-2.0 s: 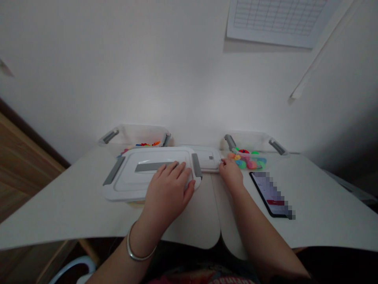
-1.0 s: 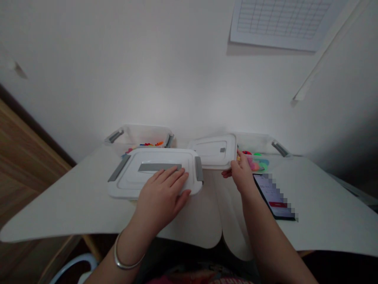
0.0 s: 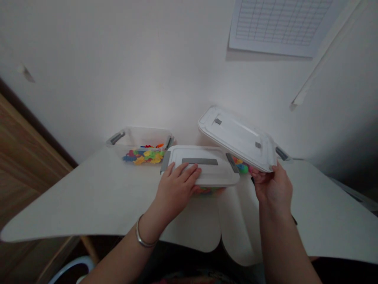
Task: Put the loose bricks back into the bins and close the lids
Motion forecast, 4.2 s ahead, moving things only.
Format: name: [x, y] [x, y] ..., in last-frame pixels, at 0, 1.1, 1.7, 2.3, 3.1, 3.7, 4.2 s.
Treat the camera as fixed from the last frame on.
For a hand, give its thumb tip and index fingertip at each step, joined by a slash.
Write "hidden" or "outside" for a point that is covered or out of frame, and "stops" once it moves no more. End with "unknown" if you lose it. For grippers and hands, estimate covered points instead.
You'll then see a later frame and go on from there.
lidded clear bin of colorful bricks: [201, 170] [203, 158] stops
clear bin of colorful gear pieces: [142, 147] [142, 147] [142, 147] [137, 146] [135, 185] [196, 185] [204, 191]
white lid with gray handle: [237, 135] [208, 140] [202, 139] stops
white lid with gray handle: [236, 139] [208, 142] [203, 140] [201, 144] stops
left hand: [196, 184]/[201, 172] [192, 154]/[185, 137] [189, 153]/[189, 142] [152, 157]/[155, 153] [170, 195]/[177, 194] [232, 216]/[234, 203] [178, 179]/[179, 167]
right hand: [268, 163]/[264, 154] [238, 149]/[233, 148] [217, 155]/[217, 147] [218, 154]/[215, 148] [220, 153]/[216, 150] [222, 153]/[222, 155] [224, 150]/[222, 151]

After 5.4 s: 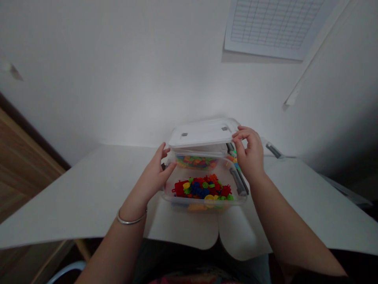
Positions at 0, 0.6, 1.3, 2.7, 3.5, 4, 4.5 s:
clear bin of colorful gear pieces: [202, 185] [202, 185] [202, 185] [202, 185] [202, 185] [202, 185] [205, 203]
white lid with gray handle: [204, 133] [207, 154] [203, 148] [206, 175] [205, 180] stops
left hand: [175, 161]/[167, 141] [161, 160]/[164, 157] [162, 150]/[167, 151] [173, 171]/[171, 168] [171, 167]/[167, 165] [169, 168]/[164, 160] unknown
right hand: [236, 138]/[234, 141] [256, 169]/[263, 154] [260, 158]/[249, 150] [240, 175]/[241, 181] [238, 172]/[237, 174] [236, 171]/[236, 164] [235, 176]/[232, 161]

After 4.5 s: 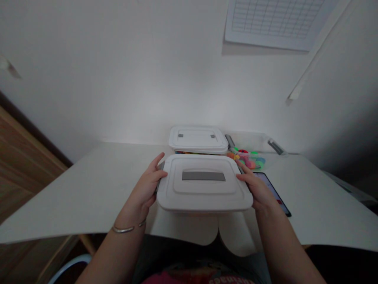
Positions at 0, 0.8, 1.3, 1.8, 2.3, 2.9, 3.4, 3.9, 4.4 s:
clear bin of colorful gear pieces: [204, 201] [204, 199] [204, 197] [204, 198] [204, 196] [201, 196] [171, 195] [140, 191] [123, 179]
white lid with gray handle: [204, 179] [204, 179] [204, 179] [203, 178] [203, 177] [200, 177] [172, 176] [143, 175] [124, 164]
right hand: [235, 174]/[233, 159] [233, 176]/[230, 158] [233, 177]/[229, 154] [236, 172]/[228, 161] [232, 169]/[225, 165] [234, 165]/[227, 161] [213, 166]/[207, 159] [208, 152]/[205, 146] [208, 153]/[206, 147]

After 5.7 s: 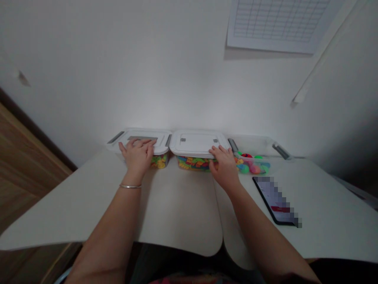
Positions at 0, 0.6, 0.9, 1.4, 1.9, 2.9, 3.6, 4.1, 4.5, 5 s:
clear bin of colorful balls: [256, 155] [257, 156] [261, 155] [280, 171] [253, 189] [207, 191] [204, 189] [204, 208] stops
white lid with gray handle: [200, 141] [200, 141] [200, 141] [200, 141] [200, 141] [200, 141] [200, 141] [200, 141] [200, 142] [214, 142]
left hand: [151, 145]/[155, 141] [171, 159]/[169, 146] [171, 161]/[170, 147] [169, 162]/[169, 146] [169, 163]/[170, 146] [168, 169]/[180, 164] [168, 171]/[173, 162] [165, 166]/[174, 161] [166, 171]/[177, 165] [164, 170]/[177, 166]
right hand: [211, 161]/[208, 151] [238, 160]/[240, 157] [240, 157]/[242, 158] [243, 173]/[246, 176] [219, 193]/[221, 201] [172, 204]/[169, 197] [178, 210]/[170, 201] [219, 158]/[217, 152] [229, 158]/[226, 154] [251, 148]/[252, 146]

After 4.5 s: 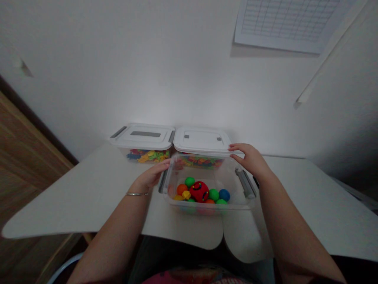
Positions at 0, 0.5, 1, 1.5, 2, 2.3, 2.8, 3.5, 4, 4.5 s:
clear bin of colorful balls: [206, 187] [206, 187] [206, 187] [206, 187] [206, 187] [206, 187] [206, 187] [206, 187] [210, 206] [212, 206]
white lid with gray handle: [203, 139] [218, 139] [218, 161] [212, 173] [211, 175] [211, 175] [209, 181] stops
left hand: [169, 166]/[179, 161] [168, 165]/[180, 162] [164, 164]/[178, 155] [164, 166]/[175, 150] [169, 169]/[177, 150] [171, 169]/[177, 149] [172, 165]/[180, 153] [177, 167]/[177, 151] [176, 169]/[174, 157] [175, 173]/[178, 154]
right hand: [231, 155]/[228, 152] [255, 145]/[256, 144] [246, 142]/[244, 137] [233, 152]/[228, 151] [233, 157]/[231, 156] [232, 157]/[230, 156] [230, 161]/[227, 160] [233, 169]/[232, 161] [235, 172]/[233, 162] [239, 181]/[238, 162]

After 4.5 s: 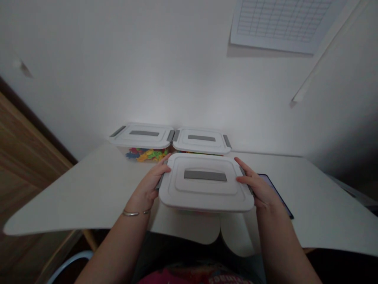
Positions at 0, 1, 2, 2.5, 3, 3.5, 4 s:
clear bin of colorful balls: [206, 200] [205, 198] [206, 198] [217, 195] [233, 190] [261, 167] [272, 157]
white lid with gray handle: [206, 179] [205, 180] [206, 178] [218, 176] [236, 174] [268, 151] [278, 141]
right hand: [235, 178]/[235, 159] [236, 179]/[233, 160] [239, 183]/[236, 168] [203, 206]/[204, 196] [227, 195]/[216, 196] [261, 176]/[256, 171] [269, 158]/[264, 156]

